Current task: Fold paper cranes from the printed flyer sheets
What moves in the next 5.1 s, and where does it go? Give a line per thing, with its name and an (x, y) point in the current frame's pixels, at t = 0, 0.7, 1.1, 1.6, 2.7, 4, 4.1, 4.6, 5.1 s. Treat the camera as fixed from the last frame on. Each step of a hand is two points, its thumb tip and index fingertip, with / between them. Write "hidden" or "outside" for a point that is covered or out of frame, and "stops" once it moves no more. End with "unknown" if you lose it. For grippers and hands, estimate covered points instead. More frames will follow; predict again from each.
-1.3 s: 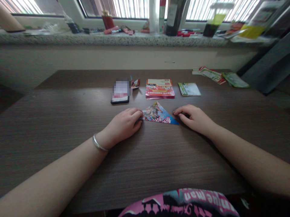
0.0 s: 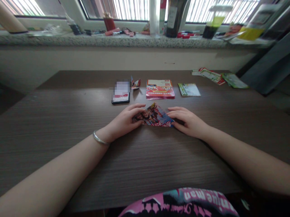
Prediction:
red and blue square flyer sheet: (156, 116) (156, 114) (157, 119) (157, 123) (160, 118) (159, 118) (159, 118) (159, 118) (157, 114)
left hand: (143, 121)/(147, 112) (139, 118)/(145, 118) (144, 126)/(151, 125) (146, 125)/(153, 122) (149, 128)/(153, 117) (144, 124)/(147, 119) (144, 123)/(147, 119) (143, 120)/(145, 120) (143, 121)/(143, 121)
right hand: (173, 122)/(166, 118) (173, 120)/(168, 119) (173, 119)/(166, 121) (172, 125)/(169, 123) (169, 131)/(161, 120) (177, 123)/(174, 122) (177, 122)/(174, 122) (175, 121)/(171, 121) (176, 120)/(173, 121)

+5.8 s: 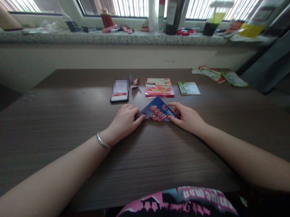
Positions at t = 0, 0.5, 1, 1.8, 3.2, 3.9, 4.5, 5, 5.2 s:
red and blue square flyer sheet: (157, 112) (157, 114) (158, 113) (155, 117) (155, 112) (155, 112) (153, 113) stops
left hand: (146, 116)/(139, 119) (144, 117)/(139, 114) (142, 117)/(141, 111) (146, 128)/(154, 123) (150, 130)/(155, 126) (154, 125)/(150, 128) (149, 122)/(144, 125) (147, 120)/(142, 122) (146, 120)/(143, 122)
right hand: (170, 117)/(168, 106) (170, 117)/(165, 108) (174, 116)/(170, 108) (170, 125)/(167, 126) (168, 128)/(165, 128) (166, 130)/(161, 131) (168, 125)/(163, 125) (166, 125)/(161, 123) (166, 125)/(161, 124)

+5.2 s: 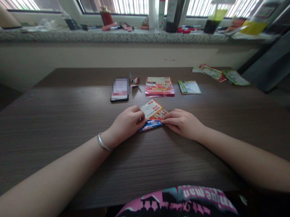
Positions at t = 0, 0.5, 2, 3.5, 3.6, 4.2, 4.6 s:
left hand: (146, 120)/(142, 122) (145, 119)/(143, 119) (148, 126)/(151, 120) (147, 124)/(152, 117) (147, 125)/(153, 117) (149, 127)/(154, 117) (151, 130)/(153, 118)
right hand: (166, 125)/(161, 124) (166, 124)/(161, 123) (168, 121)/(162, 119) (166, 120)/(165, 119) stops

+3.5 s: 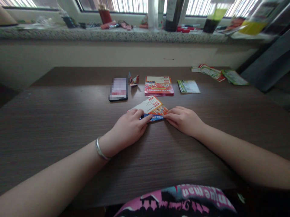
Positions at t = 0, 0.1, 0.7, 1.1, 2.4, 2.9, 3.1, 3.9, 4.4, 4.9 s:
left hand: (147, 124)/(152, 116) (147, 124)/(153, 116) (149, 126)/(153, 117) (151, 129)/(153, 118) (152, 131)/(158, 121) (151, 132)/(157, 121) (151, 132)/(157, 121) (150, 132)/(157, 121) (151, 132)/(157, 120) (151, 131)/(159, 121)
right hand: (166, 120)/(165, 119) (167, 119)/(166, 119) (168, 119)/(167, 119) (168, 119)/(166, 119) (168, 123)/(164, 122) (174, 121)/(171, 121) (176, 120)/(173, 121) (173, 121)/(168, 121) (167, 126)/(158, 122) (166, 125)/(159, 122)

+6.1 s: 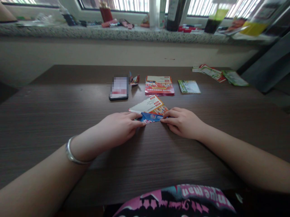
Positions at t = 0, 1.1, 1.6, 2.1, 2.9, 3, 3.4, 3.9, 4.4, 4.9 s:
red and blue square flyer sheet: (152, 110) (153, 114) (153, 122) (151, 124) (151, 121) (152, 121) (160, 118) (166, 116) (167, 115) (169, 115)
left hand: (137, 127)/(146, 125) (131, 122)/(135, 130) (143, 124)/(147, 117) (141, 120)/(146, 118) (148, 136)/(151, 117) (148, 136)/(149, 119) (148, 128)/(151, 125) (148, 133)/(156, 122) (147, 135)/(158, 121) (150, 139)/(160, 123)
right hand: (167, 124)/(161, 122) (181, 120)/(179, 124) (178, 115)/(170, 111) (172, 124)/(164, 120) (169, 133)/(162, 128) (168, 131)/(166, 130) (171, 130)/(172, 129) (174, 117)/(177, 121) (173, 115)/(178, 117) (175, 113)/(178, 115)

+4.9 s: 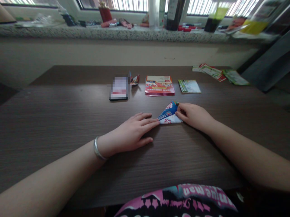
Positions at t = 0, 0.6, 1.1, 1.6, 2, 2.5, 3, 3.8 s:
left hand: (152, 139)/(161, 123) (153, 140)/(163, 124) (153, 140)/(163, 123) (154, 139)/(162, 123) (155, 138)/(161, 123) (153, 137)/(160, 125) (153, 136)/(159, 126) (150, 131)/(154, 129)
right hand: (177, 113)/(180, 115) (169, 120)/(169, 119) (166, 117)/(169, 117) stops

